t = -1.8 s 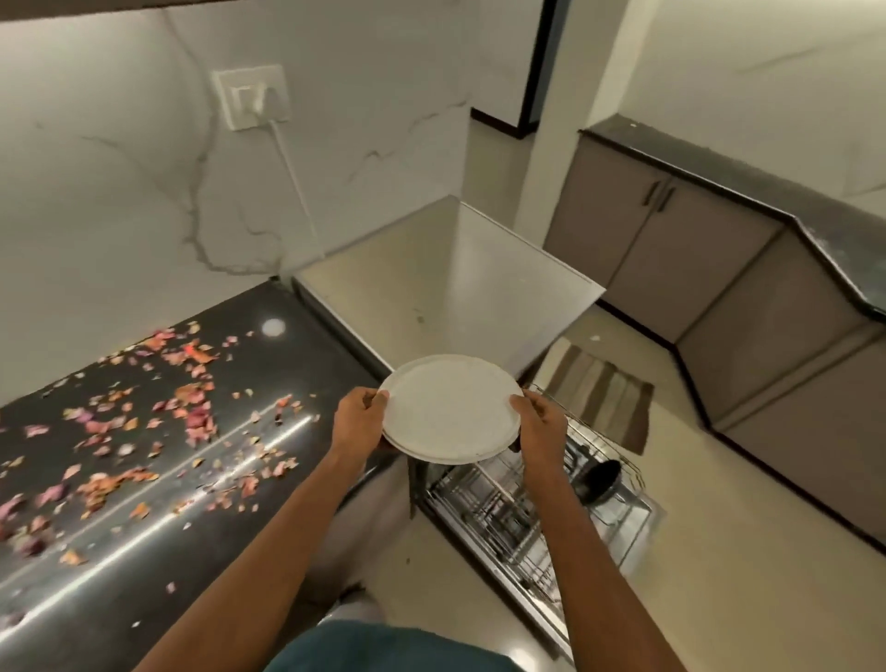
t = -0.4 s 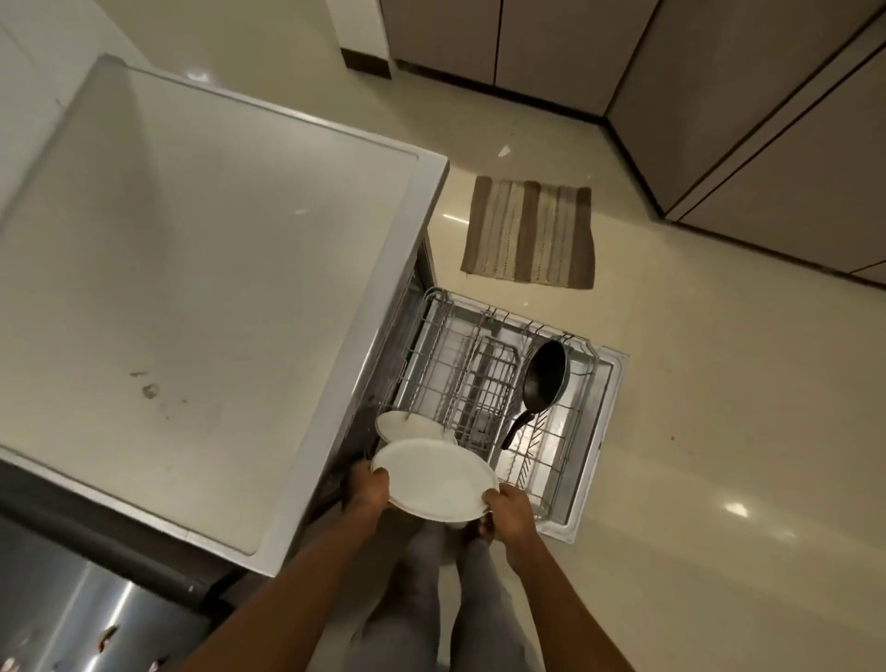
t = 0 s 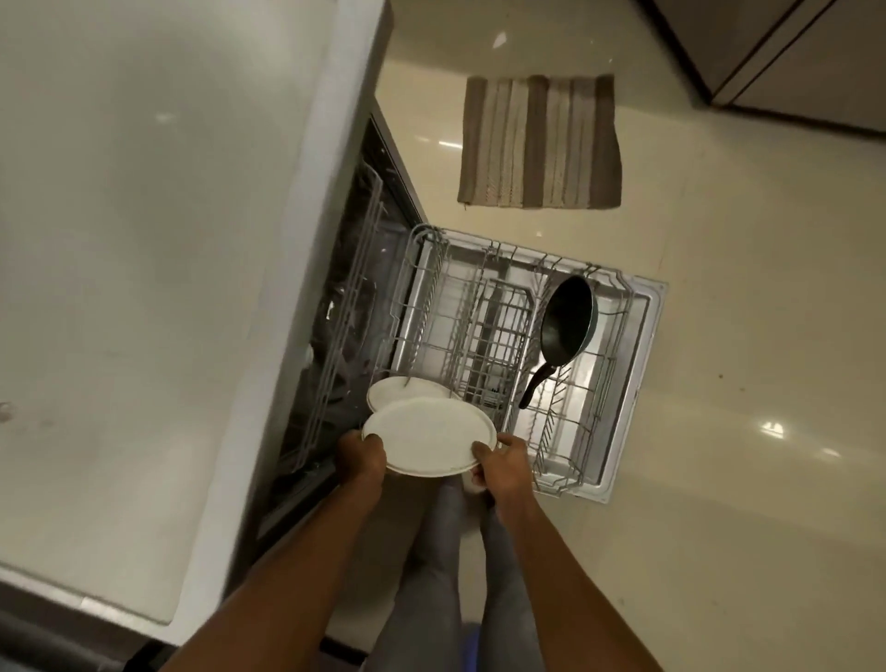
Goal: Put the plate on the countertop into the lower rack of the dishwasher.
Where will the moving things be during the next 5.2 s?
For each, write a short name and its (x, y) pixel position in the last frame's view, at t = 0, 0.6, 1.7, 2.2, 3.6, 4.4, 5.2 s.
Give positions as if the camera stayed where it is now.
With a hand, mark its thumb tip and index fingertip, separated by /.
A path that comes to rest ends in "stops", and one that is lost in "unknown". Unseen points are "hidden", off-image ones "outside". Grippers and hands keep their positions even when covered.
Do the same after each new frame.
white plate: (429, 436) (416, 411) (419, 407) (421, 389) (424, 396) (424, 396) hidden
left hand: (373, 446)/(374, 440) (368, 415)/(367, 410) (376, 408)/(375, 414) (377, 408)/(387, 401) (395, 428)/(406, 428) (270, 645)/(292, 651) unknown
right hand: (478, 449)/(495, 442) (454, 429)/(471, 420) (455, 425)/(466, 417) (460, 419)/(466, 410) (479, 446)/(472, 444) (441, 553)/(439, 558) unknown

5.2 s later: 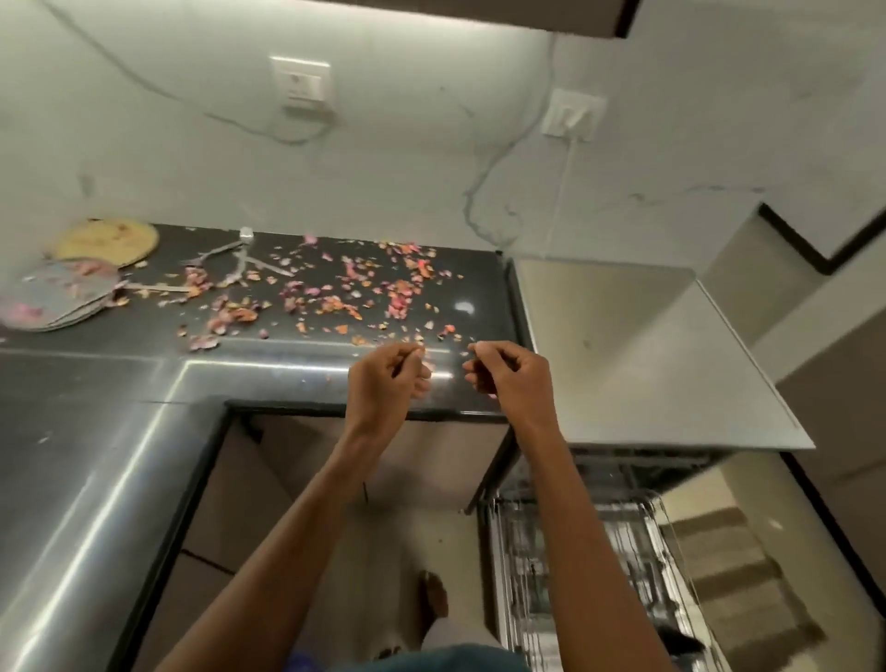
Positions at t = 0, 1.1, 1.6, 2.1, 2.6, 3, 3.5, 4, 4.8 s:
grey speckled plate: (55, 294) (55, 294) (55, 294) (55, 294) (55, 294) (59, 298) (92, 303) (80, 279) (112, 241)
left hand: (418, 353)/(426, 354) (220, 306)/(228, 304) (162, 284)/(170, 282) (80, 321)/(85, 319) (26, 329)/(27, 324) (26, 325)/(14, 341) (37, 316)/(26, 326) (42, 293)/(28, 286) (70, 254)/(57, 238)
right hand: (481, 347)/(472, 351) (286, 281)/(279, 287) (206, 271)/(199, 278) (138, 295)/(133, 301) (151, 356)/(140, 324) (161, 361)/(143, 327) (161, 362)/(142, 325) (167, 363)/(141, 327) (205, 290)/(202, 282)

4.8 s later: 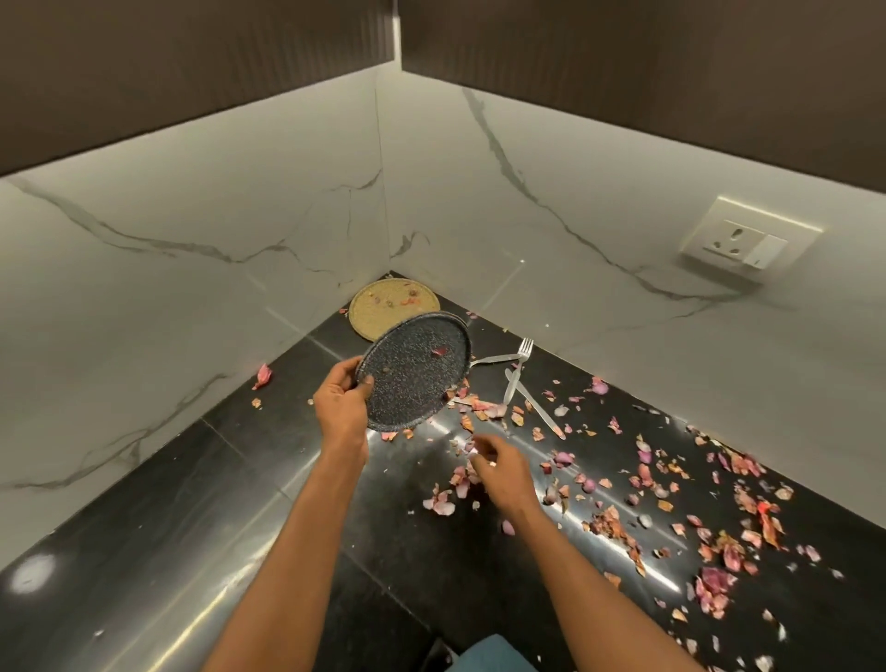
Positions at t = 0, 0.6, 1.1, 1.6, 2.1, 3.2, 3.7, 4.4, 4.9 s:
grey speckled plate: (413, 370) (526, 432) (570, 473) (703, 567) outside outside outside outside outside
left hand: (371, 383)/(369, 363) (453, 439)/(491, 405) (546, 448)/(544, 445) (665, 576)/(686, 521) outside outside outside outside outside
right hand: (476, 456)/(474, 438) (570, 485)/(570, 462) (616, 529)/(619, 519) (762, 657)/(776, 649) outside outside outside outside outside

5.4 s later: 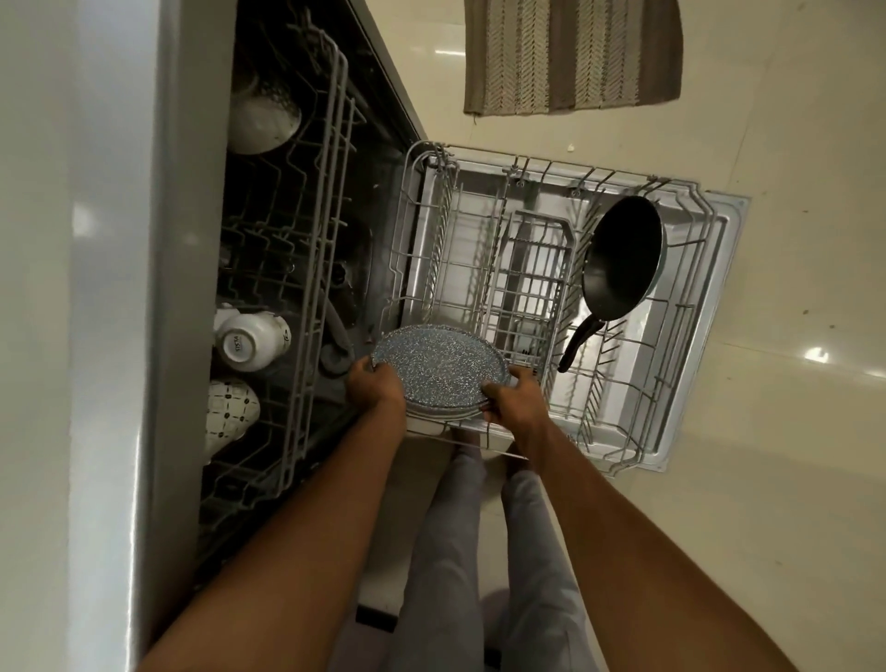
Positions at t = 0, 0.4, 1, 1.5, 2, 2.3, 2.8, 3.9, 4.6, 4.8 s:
grey speckled plate: (440, 367) (447, 353) (441, 344) (440, 345) (440, 345) (440, 345) (440, 345) hidden hidden hidden
left hand: (376, 372)/(372, 357) (391, 368)/(393, 354) (395, 368)/(396, 350) (405, 366)/(405, 363) (466, 454)/(481, 464) (472, 600)/(496, 599) outside outside outside outside
right hand: (482, 388)/(506, 369) (487, 379)/(509, 364) (479, 376)/(502, 361) (500, 379)/(505, 367) (599, 462)/(581, 450) (666, 539)/(641, 516) outside outside outside outside

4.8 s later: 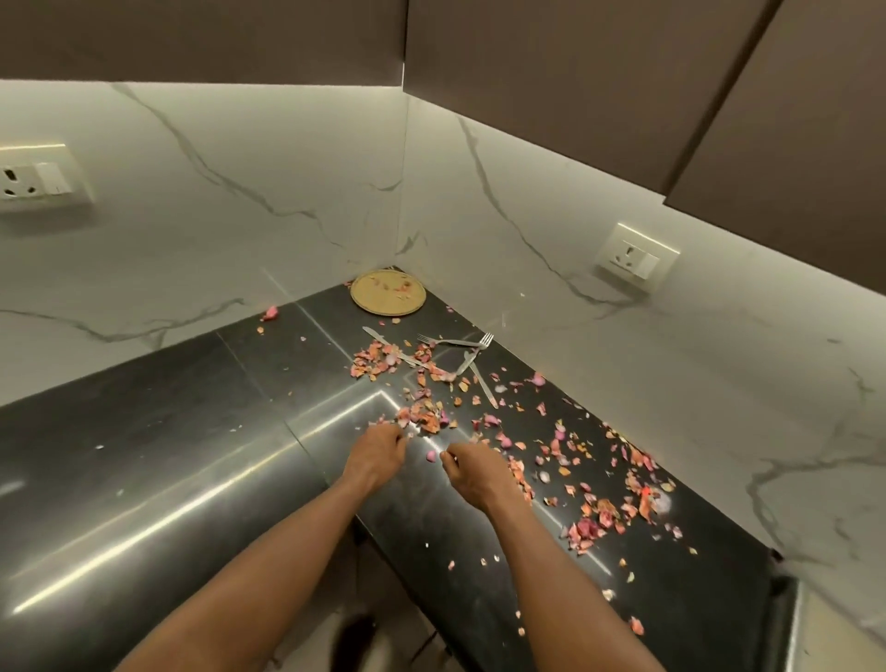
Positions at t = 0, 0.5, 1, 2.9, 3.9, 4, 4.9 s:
yellow speckled plate: (388, 292) (388, 292) (388, 292) (385, 286) (440, 317) (454, 333) (560, 539)
left hand: (403, 437)/(400, 451) (371, 369)/(371, 379) (365, 340)/(370, 348) (373, 303)/(370, 306) (399, 336)/(403, 324) (409, 345)/(415, 334) (517, 521)/(519, 522)
right hand: (444, 454)/(449, 472) (395, 390)/(398, 394) (387, 393)/(392, 386) (390, 397)/(388, 384) (450, 393)/(466, 383) (454, 385)/(482, 381) (591, 610)/(579, 605)

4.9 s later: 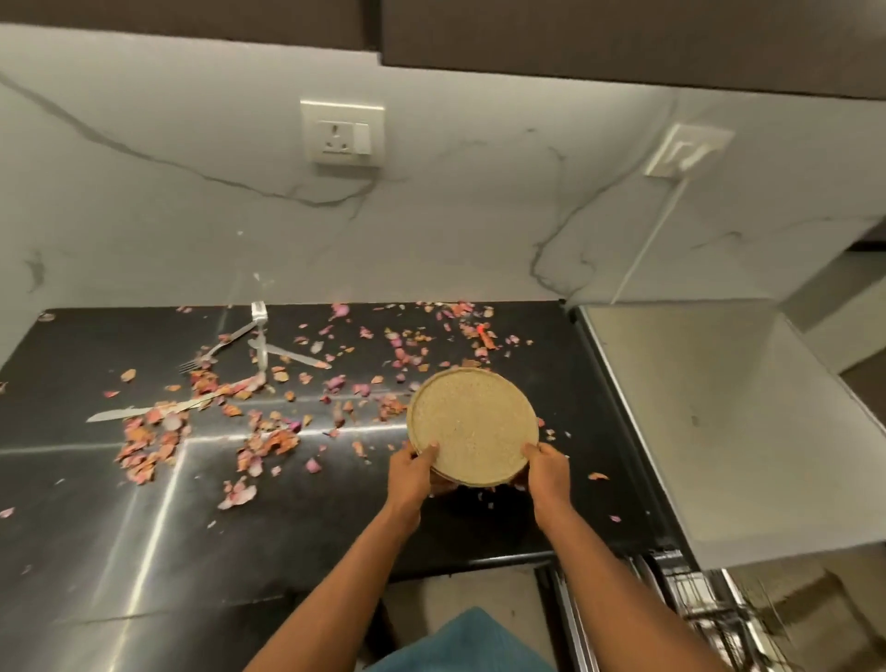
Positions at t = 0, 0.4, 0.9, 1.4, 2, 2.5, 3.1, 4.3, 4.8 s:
yellow speckled plate: (472, 425) (616, 532) outside outside outside (762, 640) (720, 613) (698, 601) (702, 604)
left hand: (437, 447)/(436, 445) (565, 541)/(561, 543) outside outside (736, 634)/(717, 631) (708, 598)/(698, 591) (677, 582)/(667, 567) (666, 579)/(662, 577) (675, 583)/(686, 588)
right hand: (523, 448)/(514, 453) (666, 567)/(651, 577) outside outside outside outside (717, 649)/(725, 662) (699, 632)/(694, 638) (700, 631)/(699, 640)

